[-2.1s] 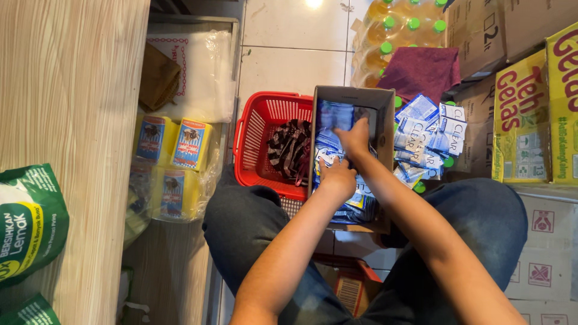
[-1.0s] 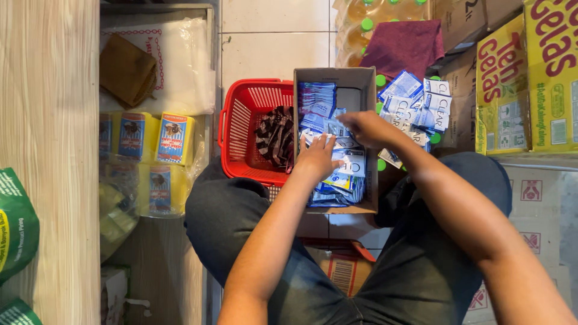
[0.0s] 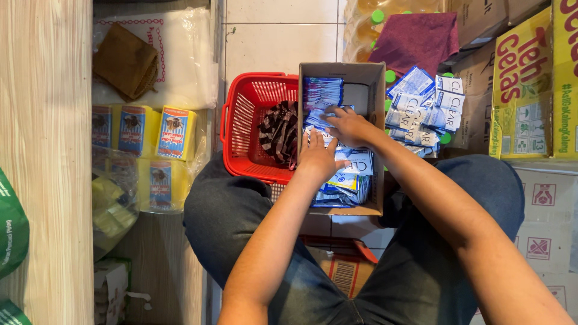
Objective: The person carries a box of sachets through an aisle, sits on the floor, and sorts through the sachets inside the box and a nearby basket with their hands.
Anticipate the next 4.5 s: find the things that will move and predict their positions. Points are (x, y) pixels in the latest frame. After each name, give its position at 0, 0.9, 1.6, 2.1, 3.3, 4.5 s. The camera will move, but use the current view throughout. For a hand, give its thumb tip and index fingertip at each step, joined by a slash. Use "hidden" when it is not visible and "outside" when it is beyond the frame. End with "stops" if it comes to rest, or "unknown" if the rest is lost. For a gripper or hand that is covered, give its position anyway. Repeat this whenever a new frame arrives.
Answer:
left hand: (349, 163)/(335, 136) (308, 131)/(324, 116) (307, 90)/(315, 79) (296, 92)/(305, 80) (310, 87)/(319, 76) (306, 96)/(314, 87)
right hand: (329, 131)/(320, 118) (332, 127)/(323, 120) (354, 136)/(346, 129) (401, 119)/(390, 106) (320, 155)/(318, 148) (369, 131)/(371, 132)

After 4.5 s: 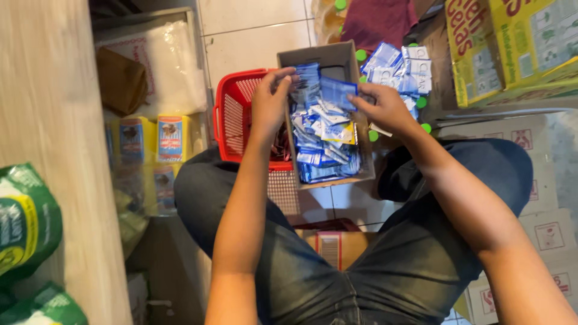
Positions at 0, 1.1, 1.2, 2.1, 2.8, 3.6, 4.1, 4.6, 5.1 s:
bunch of Head & Shoulders sachets: (338, 93) (354, 101) (361, 105) (318, 112) (294, 103) (299, 81) (328, 87) (285, 84) (282, 86)
yellow and white shampoo sachet: (339, 133) (339, 133) (339, 133) (339, 133) (339, 133) (344, 116) hidden hidden hidden
left hand: (289, 78)/(294, 70) (347, 102)/(349, 96) (353, 106)/(356, 101) (307, 104)/(306, 81) (290, 100)/(287, 98) (288, 91)/(296, 81) (323, 95)/(332, 81) (276, 89)/(280, 85) (272, 86)/(277, 82)
right hand: (350, 101)/(353, 102) (376, 100)/(372, 101) (385, 101)/(380, 101) (340, 118)/(334, 114) (330, 112)/(330, 98) (356, 117)/(347, 97) (344, 96)/(334, 92) (319, 132)/(320, 105) (323, 132)/(327, 121)

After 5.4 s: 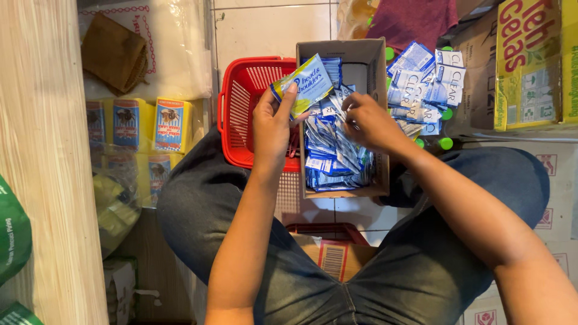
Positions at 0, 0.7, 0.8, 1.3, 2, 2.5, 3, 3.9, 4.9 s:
bunch of Head & Shoulders sachets: (303, 85) (306, 87) (310, 85) (308, 88) (308, 90) (372, 112) (383, 131) (366, 123) (345, 104)
yellow and white shampoo sachet: hidden (325, 135) (327, 118) (312, 88) (310, 90) hidden hidden hidden hidden
left hand: (291, 87)/(299, 82) (292, 87)/(302, 83) (296, 86)/(308, 81) (300, 95)/(301, 88) (297, 92)/(301, 85) (355, 117)/(360, 108) (365, 128)/(374, 125) (360, 129)/(357, 118) (328, 102)/(336, 97)
right hand: (344, 129)/(351, 129) (347, 126)/(341, 117) (349, 118)/(344, 108) (341, 94)/(341, 91) (358, 112)/(349, 100) (417, 110)/(404, 107) (413, 140)/(406, 133) (408, 136)/(410, 140) (421, 101)/(420, 97)

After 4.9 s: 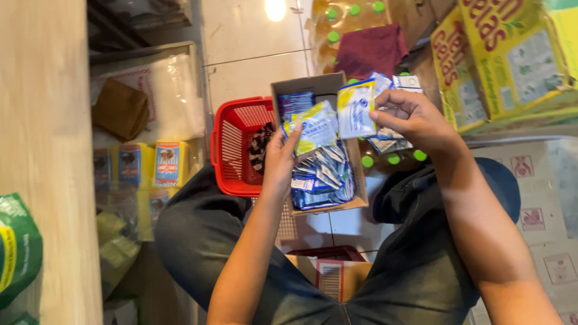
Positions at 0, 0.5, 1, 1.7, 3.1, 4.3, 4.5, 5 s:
bunch of Head & Shoulders sachets: (312, 127) (296, 129) (261, 118) (297, 135) (250, 118) (247, 118) (250, 119) (254, 118)
yellow and white shampoo sachet: (357, 109) (299, 129) (263, 117) hidden hidden hidden hidden hidden
left hand: (297, 127)/(305, 123) (288, 126)/(290, 119) (253, 117)/(254, 111) (287, 126)/(297, 123) (244, 120)/(243, 112) (241, 120)/(240, 112) (244, 120)/(243, 112) (248, 121)/(246, 113)
right hand: (372, 118)/(371, 114) (314, 109)/(310, 102) (312, 165)/(316, 158) (305, 116)/(304, 110) (327, 166)/(320, 157) (316, 151)/(316, 150) (318, 171)/(314, 166) (307, 149)/(302, 130)

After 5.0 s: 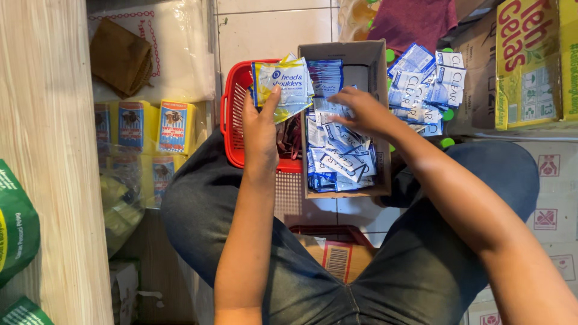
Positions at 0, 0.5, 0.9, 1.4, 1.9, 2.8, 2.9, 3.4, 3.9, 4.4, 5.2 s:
bunch of Head & Shoulders sachets: (282, 88) (283, 90) (286, 88) (284, 88) (283, 90) (322, 104) (326, 108) (323, 99) (320, 98) (270, 82) (276, 84)
green and white shampoo sachet: hidden hidden hidden hidden hidden (348, 91) (342, 98) (377, 66) (330, 99) (278, 79) (285, 85)
handful of blue Clear sachets: (332, 122) (336, 122) (355, 96) (335, 89) stops
left hand: (276, 90)/(273, 79) (278, 91)/(276, 84) (279, 89)/(277, 80) (278, 90)/(276, 81) (277, 91)/(275, 82) (313, 101)/(322, 88) (305, 102)/(321, 88) (318, 103)/(316, 94) (297, 97)/(314, 86) (264, 86)/(263, 74) (273, 90)/(276, 80)
right hand: (332, 126)/(328, 104) (324, 153)/(313, 126) (363, 87)/(359, 83) (311, 157)/(305, 113) (315, 142)/(314, 131) (334, 107)/(337, 103) (354, 86)/(339, 101) (374, 90)/(379, 74) (334, 109)/(339, 64) (317, 151)/(313, 129) (352, 144)/(334, 115)

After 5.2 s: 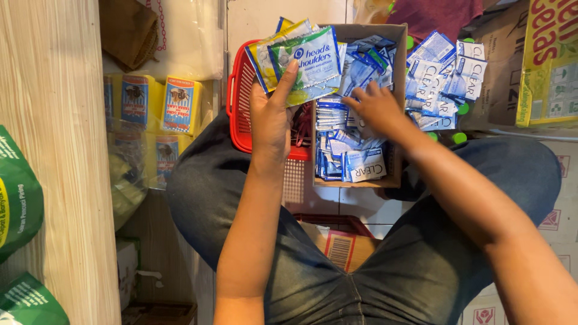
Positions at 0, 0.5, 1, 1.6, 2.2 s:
bunch of Head & Shoulders sachets: (296, 62) (297, 65) (302, 66) (347, 93) (339, 76)
green and white shampoo sachet: (305, 64) (307, 66) (310, 68) (355, 98) (340, 85)
yellow and white shampoo sachet: hidden (373, 95) (385, 74) (375, 51) hidden
left hand: (293, 68)/(296, 59) (294, 70)/(297, 59) (299, 72)/(301, 63) (345, 97)/(338, 70) (344, 90)/(342, 75)
right hand: (362, 134)/(346, 102) (371, 100)/(370, 85) (384, 75)/(393, 67) (389, 51)/(374, 50) (345, 99)/(353, 63)

